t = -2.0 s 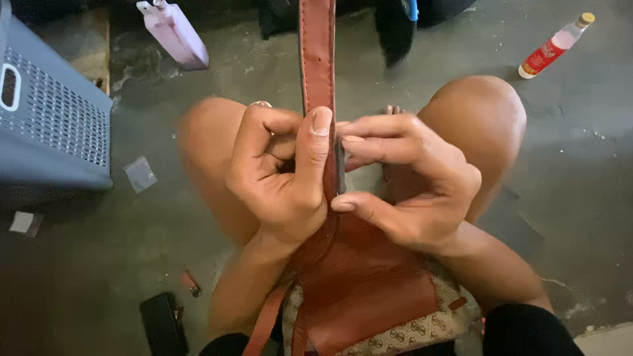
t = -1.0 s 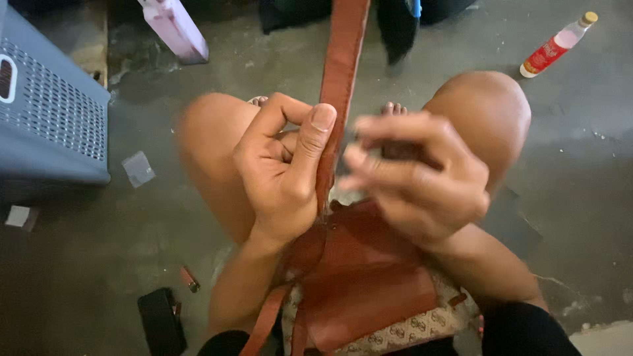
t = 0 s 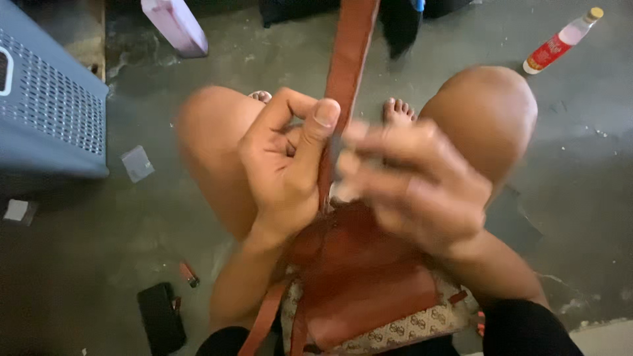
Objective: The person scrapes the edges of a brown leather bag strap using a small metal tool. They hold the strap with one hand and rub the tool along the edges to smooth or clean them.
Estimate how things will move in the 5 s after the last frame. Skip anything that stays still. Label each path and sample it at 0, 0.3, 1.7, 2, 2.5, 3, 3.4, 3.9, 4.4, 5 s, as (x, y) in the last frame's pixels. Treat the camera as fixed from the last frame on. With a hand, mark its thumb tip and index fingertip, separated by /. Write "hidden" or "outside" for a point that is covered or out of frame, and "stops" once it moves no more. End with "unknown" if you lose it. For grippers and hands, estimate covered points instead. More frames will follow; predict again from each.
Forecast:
brown leather bag strap: (343, 87) (343, 87) (348, 96) (344, 95) (323, 102) (293, 117) (280, 126) (280, 123) (281, 121) (277, 128)
small metal scraping tool: (338, 163) (351, 129) (368, 181) (332, 196) (325, 207) hidden hidden hidden hidden (338, 291)
left hand: (330, 112)/(323, 139) (328, 106)/(324, 133) (327, 108)/(317, 142) (338, 114)/(320, 143) (295, 106)/(311, 143) (272, 109)/(302, 140) (259, 114)/(294, 151) (262, 114)/(297, 159) (264, 111)/(294, 155) (258, 107)/(297, 149)
right hand: (357, 178)/(348, 170) (348, 153)/(356, 138) (387, 170)/(412, 123) (342, 188)/(359, 166) (328, 212)/(340, 208) (305, 330)/(295, 313) (321, 316)/(301, 302) (308, 290)/(300, 286) (316, 288)/(321, 295) (331, 285)/(346, 282)

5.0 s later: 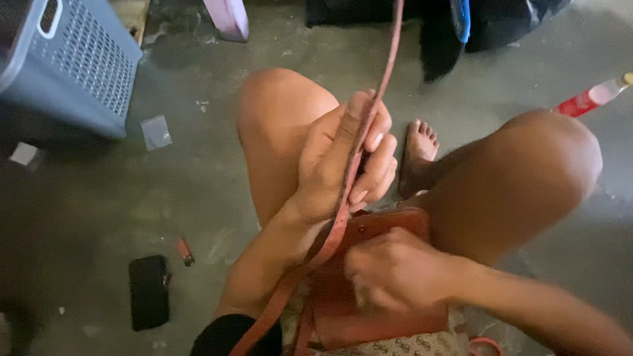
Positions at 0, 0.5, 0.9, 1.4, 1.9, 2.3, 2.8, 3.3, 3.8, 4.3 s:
brown leather bag strap: (366, 124) (378, 126) (401, 135) (422, 138) (425, 134) (423, 138) (419, 135) (441, 150) (468, 142) (436, 131)
small metal scraping tool: (362, 295) (380, 177) (382, 189) (386, 183) (403, 161) (383, 182) (396, 158) (493, 129) (574, 101) (415, 151)
left hand: (357, 100)/(377, 148) (374, 100)/(384, 146) (398, 111)/(391, 147) (407, 130)/(401, 161) (406, 128)/(400, 163) (405, 131)/(392, 165) (408, 129)/(391, 159) (419, 143)/(400, 177) (411, 182)/(433, 142) (392, 183)/(409, 148)
right hand: (358, 288)/(370, 288) (389, 177)/(402, 169) (381, 204)/(406, 199) (397, 189)/(412, 194) (413, 166)/(437, 194) (390, 180)/(418, 209) (403, 161)/(421, 186) (524, 122)/(475, 91) (606, 106)/(536, 135) (426, 159)/(434, 181)

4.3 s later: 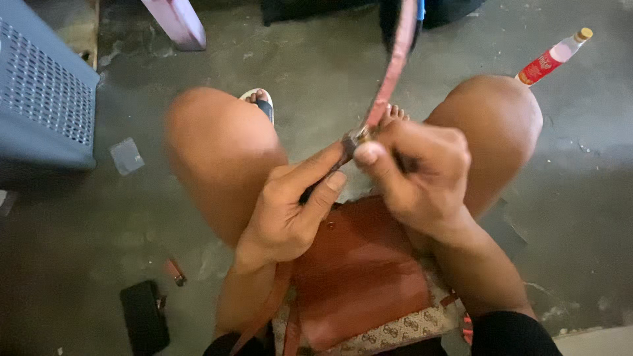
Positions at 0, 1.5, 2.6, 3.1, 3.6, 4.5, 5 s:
brown leather bag strap: (374, 119) (367, 124) (381, 100) (382, 96) (378, 129) (396, 143) (423, 135)
small metal scraping tool: (355, 142) (351, 151) (361, 118) (367, 116) (389, 104) (362, 167) (397, 137)
left hand: (338, 178)/(353, 140) (342, 184)/(361, 131) (346, 177)/(366, 123) (346, 178)/(366, 125) (349, 180)/(370, 126) (355, 193)/(374, 181) (357, 187)/(383, 147)
right hand: (364, 151)/(381, 169) (357, 154)/(382, 189) (370, 123)/(391, 165) (375, 125)/(398, 166) (399, 109)/(413, 167) (363, 170)/(399, 198) (404, 144)/(417, 184)

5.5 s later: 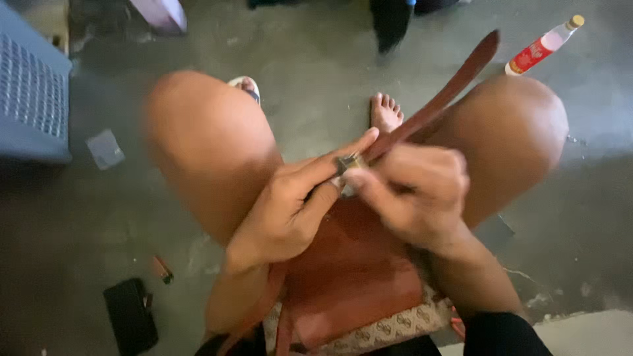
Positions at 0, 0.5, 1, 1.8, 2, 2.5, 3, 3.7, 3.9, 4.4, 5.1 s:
brown leather bag strap: (384, 144) (413, 116) (383, 138) (376, 145) (374, 146) (360, 130) (355, 152) (378, 189) (373, 165) (369, 152) (365, 150)
small metal scraping tool: (350, 164) (384, 124) (346, 164) (425, 174) (346, 215) (355, 185) (334, 203) (343, 228) (344, 214) (353, 193) (361, 177)
left hand: (342, 178)/(369, 134) (344, 173)/(364, 130) (337, 175)/(363, 132) (335, 169)/(358, 127) (333, 169)/(356, 127) (323, 159)/(332, 104) (326, 174)/(342, 135) (351, 192)/(328, 212) (342, 183)/(327, 196) (335, 179)/(333, 186) (331, 173)/(334, 180)
right hand: (353, 173)/(396, 197) (390, 130)/(407, 176) (352, 172)/(378, 196) (438, 183)/(439, 204) (342, 228)/(384, 230) (345, 199)/(368, 181) (336, 213)/(352, 190) (361, 221)/(356, 214) (348, 218)/(370, 195) (357, 191)/(383, 177) (363, 167)/(398, 171)

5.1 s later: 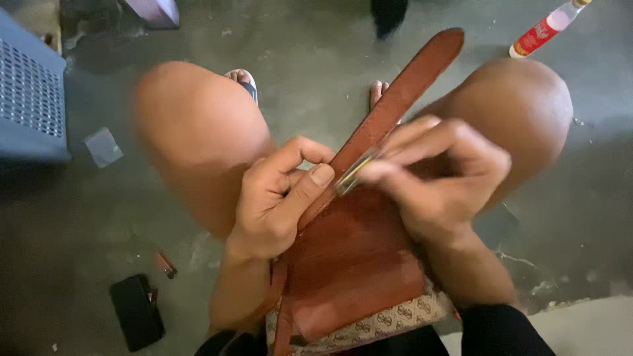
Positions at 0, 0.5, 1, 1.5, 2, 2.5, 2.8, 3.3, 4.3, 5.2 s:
brown leather bag strap: (360, 144) (355, 151) (362, 146) (354, 147) (356, 145) (351, 145) (349, 140) (350, 141) (348, 142) (332, 142)
small metal scraping tool: (355, 173) (325, 206) (355, 168) (331, 228) (360, 172) (365, 155) (343, 176) (356, 157) (336, 186) (369, 176)
left hand: (325, 170)/(328, 177) (325, 166)/(329, 175) (328, 170)/(331, 180) (322, 165)/(325, 174) (324, 167)/(327, 177) (323, 166)/(326, 175) (319, 164)/(323, 172) (320, 165)/(328, 175) (319, 163)/(328, 173) (302, 156)/(316, 176)
right hand: (358, 162)/(394, 166) (328, 209)/(355, 196) (366, 157)/(400, 168) (329, 235)/(363, 222) (371, 152)/(417, 161) (381, 134)/(434, 146) (352, 164)/(393, 165) (376, 130)/(421, 138) (346, 178)/(381, 185) (391, 169)/(430, 165)

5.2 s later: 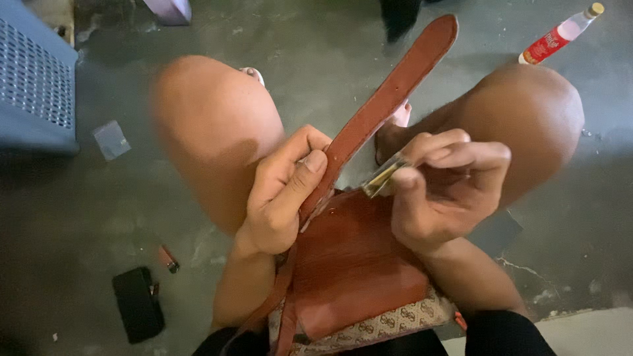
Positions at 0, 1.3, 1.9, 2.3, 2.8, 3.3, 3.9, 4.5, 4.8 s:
brown leather bag strap: (348, 141) (344, 145) (364, 155) (366, 154) (360, 140) (351, 146) (346, 141) (358, 153) (358, 147)
small metal scraping tool: (384, 176) (325, 215) (352, 183) (338, 191) (349, 173) (393, 185) (323, 204) (326, 208) (345, 178)
left hand: (319, 154)/(330, 174) (314, 151)/(317, 187) (332, 167)/(330, 192) (331, 164)/(331, 189) (329, 156)/(320, 189) (320, 153)/(314, 192) (314, 151)/(322, 185) (323, 158)/(323, 195) (327, 157)/(333, 197)
right hand: (406, 170)/(445, 168) (324, 226)/(339, 202) (353, 186)/(370, 196) (338, 193)/(371, 206) (354, 165)/(380, 188) (405, 188)/(405, 195) (330, 221)/(333, 195) (329, 219)/(352, 192) (350, 177)/(379, 174)

